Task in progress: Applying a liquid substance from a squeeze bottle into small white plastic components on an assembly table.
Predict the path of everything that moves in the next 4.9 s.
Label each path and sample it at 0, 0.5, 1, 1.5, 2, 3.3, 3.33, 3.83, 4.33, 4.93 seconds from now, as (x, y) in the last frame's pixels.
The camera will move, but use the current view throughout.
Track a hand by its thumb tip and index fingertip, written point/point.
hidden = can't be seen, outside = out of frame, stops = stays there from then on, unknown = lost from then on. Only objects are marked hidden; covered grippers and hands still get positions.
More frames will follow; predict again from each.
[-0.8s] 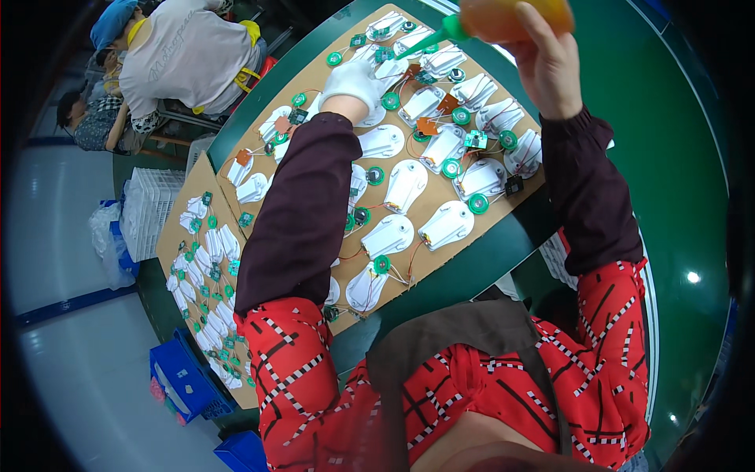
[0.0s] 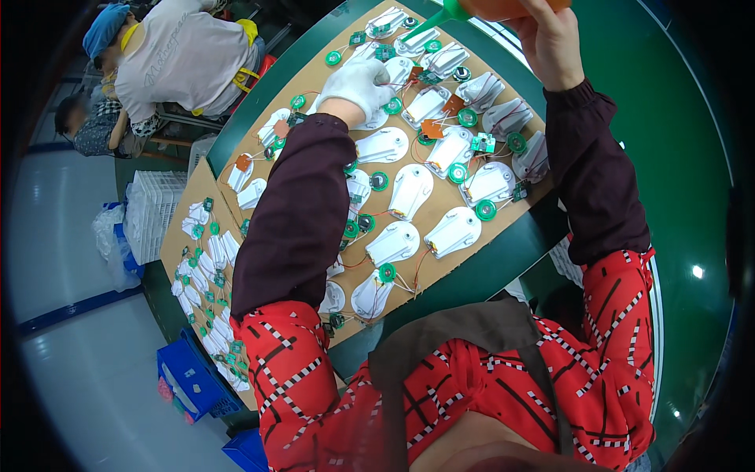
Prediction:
squeeze bottle of amber liquid with green nozzle: (498, 7) (427, 1) (401, 13) (403, 16) (411, 12) (401, 7) (419, 1) (392, 34) (392, 34) (399, 11)
left hand: (384, 84)/(382, 77) (373, 89)/(363, 88) (380, 84)/(370, 82) (369, 97)/(357, 95) (362, 98)/(353, 99) (375, 94)/(360, 95) (377, 93)/(363, 94) (368, 96)/(352, 97) (377, 101)/(360, 101) (359, 101)/(344, 105)
right hand: outside outside outside/(403, 4) (409, 0)/(412, 11) (398, 12)/outside outside outside (401, 19)/(400, 30) (399, 20)/(401, 28) outside/(402, 1)

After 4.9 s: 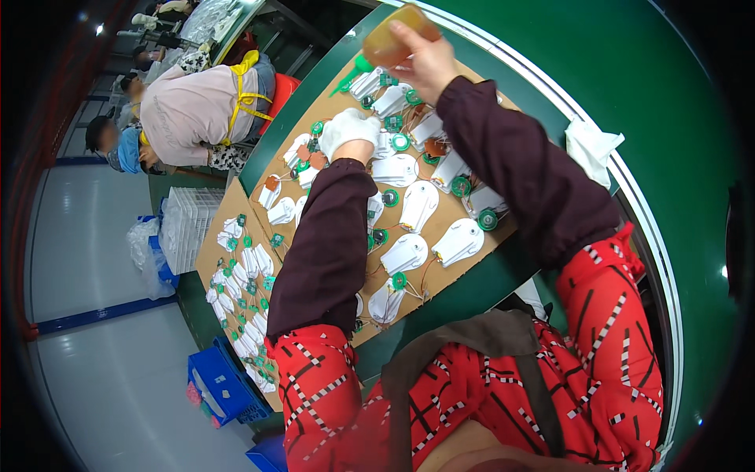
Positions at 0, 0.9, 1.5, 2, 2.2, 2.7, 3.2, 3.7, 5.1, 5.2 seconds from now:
squeeze bottle of amber liquid with green nozzle: (395, 37) (393, 57) (391, 71) (408, 57) (408, 56) (399, 60) (422, 41) outside (413, 18) (409, 23)
left hand: (373, 121)/(361, 124) (382, 112)/(375, 111) (379, 110)/(374, 112) (381, 110)/(377, 111) (382, 111)/(377, 112) (381, 112)/(376, 113) (386, 113)/(376, 113) (363, 79)/(360, 77) (363, 76)/(359, 84) (366, 74)/(365, 82)
right hand: (392, 25)/(398, 26) (380, 65)/(390, 29) (376, 85)/(388, 36) (394, 59)/(400, 27) (395, 54)/(403, 24) (385, 64)/(392, 29) (404, 10)/outside outside (403, 15)/outside (400, 27)/(413, 8)

